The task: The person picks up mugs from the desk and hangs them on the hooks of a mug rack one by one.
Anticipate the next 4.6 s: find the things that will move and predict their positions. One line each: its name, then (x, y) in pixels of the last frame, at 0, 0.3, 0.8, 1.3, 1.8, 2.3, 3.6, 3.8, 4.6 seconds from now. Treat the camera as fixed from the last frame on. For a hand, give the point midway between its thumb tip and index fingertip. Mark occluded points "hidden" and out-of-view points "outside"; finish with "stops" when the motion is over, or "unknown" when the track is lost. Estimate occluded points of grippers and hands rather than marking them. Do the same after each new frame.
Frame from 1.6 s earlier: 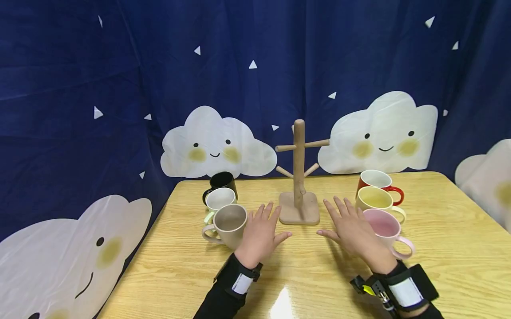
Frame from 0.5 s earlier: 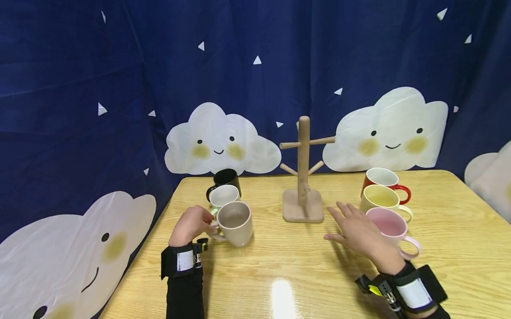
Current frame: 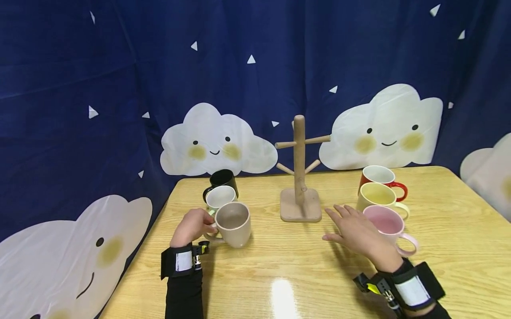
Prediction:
beige mug: (234, 225) (240, 232) (284, 222) (312, 226) (310, 232) (302, 228) (326, 204) (326, 204) (320, 202)
left hand: (218, 229) (226, 228) (267, 215) (294, 218) (291, 220) (285, 217) (258, 198) stops
right hand: (326, 223) (327, 222) (329, 202) (340, 191) (327, 199) (299, 213) (336, 189) (336, 189) (333, 192)

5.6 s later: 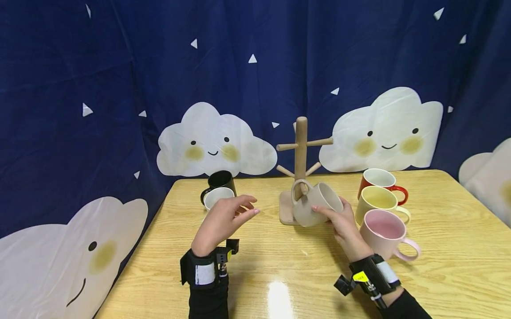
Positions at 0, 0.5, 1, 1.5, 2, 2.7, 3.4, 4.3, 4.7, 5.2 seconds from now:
beige mug: (315, 205) (315, 204) (307, 205) (304, 207) (304, 207) (304, 207) (304, 207) (304, 207) (304, 207) hidden
right hand: (324, 200) (325, 199) (329, 201) (338, 191) unknown

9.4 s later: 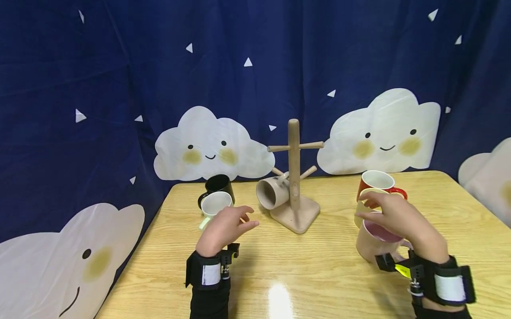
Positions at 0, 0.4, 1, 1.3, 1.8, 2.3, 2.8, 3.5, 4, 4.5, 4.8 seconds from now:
pale green ribbed mug: (216, 204) (216, 204) (216, 204) (221, 212) (221, 213) (232, 208) (256, 206) (292, 216) (293, 218) (301, 219) (303, 220)
left hand: (258, 218) (256, 218) (202, 222) (209, 234) (206, 218) (215, 204) (235, 200) (268, 203) (269, 204) (274, 205) (277, 206)
right hand: (360, 207) (359, 211) (363, 209) (361, 210) (360, 210) (361, 210) (360, 210) (360, 209) (335, 204) (304, 206) (301, 210)

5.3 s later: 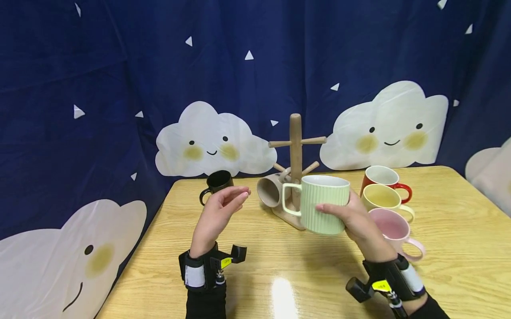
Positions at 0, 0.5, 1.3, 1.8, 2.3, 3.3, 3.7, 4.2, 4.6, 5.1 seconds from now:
pale green ribbed mug: (324, 205) (330, 199) (322, 201) (322, 202) (315, 205) stops
left hand: (251, 193) (251, 195) (255, 199) (257, 198) (259, 199) (260, 201) (258, 200) (257, 201) (256, 204) (258, 206)
right hand: (322, 195) (328, 189) (325, 192) (323, 192) (323, 198) (327, 195) (355, 173) (344, 184) (346, 197) (345, 198)

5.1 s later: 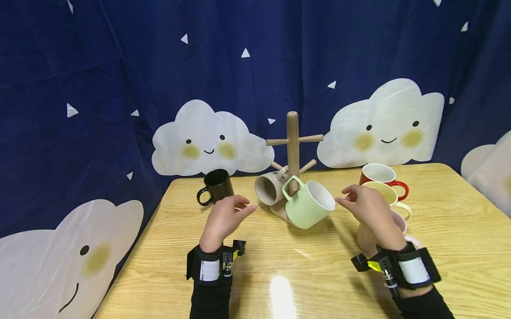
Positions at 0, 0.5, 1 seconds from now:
right hand: (343, 196) (328, 142) (289, 119)

